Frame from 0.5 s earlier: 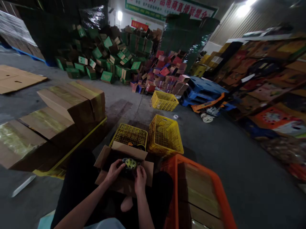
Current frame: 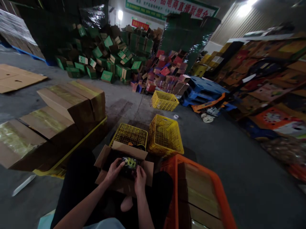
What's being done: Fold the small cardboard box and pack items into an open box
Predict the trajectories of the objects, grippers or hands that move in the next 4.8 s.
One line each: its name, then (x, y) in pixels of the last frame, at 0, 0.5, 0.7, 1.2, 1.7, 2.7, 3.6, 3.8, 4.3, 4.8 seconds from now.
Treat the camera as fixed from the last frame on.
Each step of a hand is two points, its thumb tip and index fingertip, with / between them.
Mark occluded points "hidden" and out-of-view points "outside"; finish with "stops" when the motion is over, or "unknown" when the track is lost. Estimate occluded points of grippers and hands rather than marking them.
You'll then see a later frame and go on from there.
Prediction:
left hand: (124, 162)/(125, 160) (124, 163)/(123, 157) (126, 167)/(123, 154) (125, 165)/(125, 159) (125, 163)/(126, 160) (123, 163)/(123, 155) (125, 167)/(126, 161) (126, 166)/(125, 161) (124, 163)/(125, 162) (124, 163)/(124, 164)

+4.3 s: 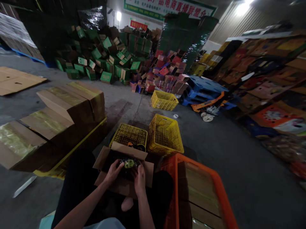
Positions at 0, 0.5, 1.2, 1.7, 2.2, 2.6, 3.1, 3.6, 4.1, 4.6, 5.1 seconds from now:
clear plastic packet of green fruit: (129, 164) (129, 165) (138, 169) hidden hidden hidden hidden hidden hidden hidden hidden
left hand: (124, 163)/(124, 162) (124, 162)/(124, 164) (121, 158)/(122, 155) (122, 158)/(123, 154) (121, 158)/(122, 154) (122, 159)/(125, 157) (124, 162)/(124, 157) (122, 159)/(124, 160) (121, 158)/(121, 162) (120, 162)/(122, 153) (122, 160)/(124, 159)
right hand: (140, 166)/(139, 161) (136, 168)/(139, 160) (141, 163)/(140, 164) (134, 164)/(135, 161) (133, 165)/(132, 161) (138, 164)/(138, 163) (129, 165)/(130, 161) (132, 166)/(132, 162) (135, 165)/(133, 163) stops

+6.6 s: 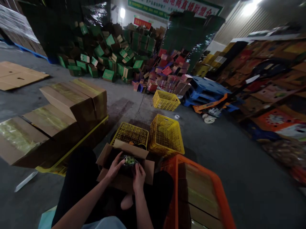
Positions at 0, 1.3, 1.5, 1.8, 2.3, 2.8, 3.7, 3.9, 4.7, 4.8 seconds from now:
left hand: (124, 159)/(122, 151) (125, 160)/(124, 165) (126, 160)/(126, 160) (127, 164)/(125, 155) (127, 164)/(126, 158) (126, 161)/(124, 157) (125, 164)/(126, 156) (126, 163)/(126, 158) (124, 160)/(125, 158) (123, 159)/(124, 155)

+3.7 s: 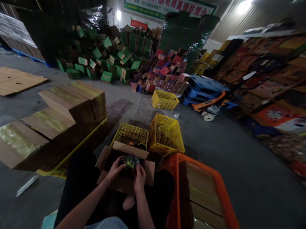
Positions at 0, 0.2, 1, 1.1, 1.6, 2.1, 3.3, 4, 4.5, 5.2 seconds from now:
left hand: (125, 164)/(126, 156) (126, 162)/(126, 158) (124, 160)/(125, 159) (123, 159)/(124, 155) (123, 158)/(123, 153) (123, 158)/(124, 154) (129, 170)/(128, 158) (129, 168)/(128, 160) (127, 163)/(127, 162) (126, 159)/(126, 157)

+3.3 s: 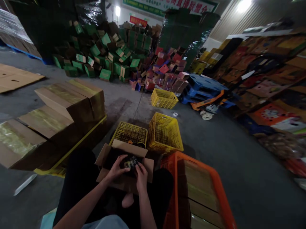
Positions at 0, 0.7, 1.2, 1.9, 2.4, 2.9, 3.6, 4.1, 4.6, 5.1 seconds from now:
left hand: (129, 169)/(128, 157) (128, 167)/(128, 159) (126, 161)/(126, 160) (125, 158)/(125, 156) (126, 160)/(127, 159) (125, 165)/(125, 161) (126, 165)/(126, 158) (127, 165)/(126, 165) (124, 161)/(126, 156) (125, 162)/(125, 159)

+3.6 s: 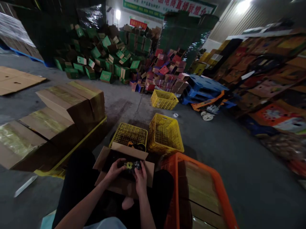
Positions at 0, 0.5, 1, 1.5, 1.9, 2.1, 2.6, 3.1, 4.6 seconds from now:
left hand: (126, 166)/(126, 159) (126, 166)/(126, 167) (124, 162)/(126, 157) (125, 163)/(125, 160) (124, 162)/(124, 159) (116, 158)/(117, 154) unknown
right hand: (137, 168)/(140, 161) (137, 166)/(135, 164) (136, 167)/(136, 164) (135, 168)/(137, 161) (136, 168)/(135, 163) (138, 166)/(137, 163) (135, 166)/(138, 161) (132, 167)/(132, 163) (134, 155)/(132, 154)

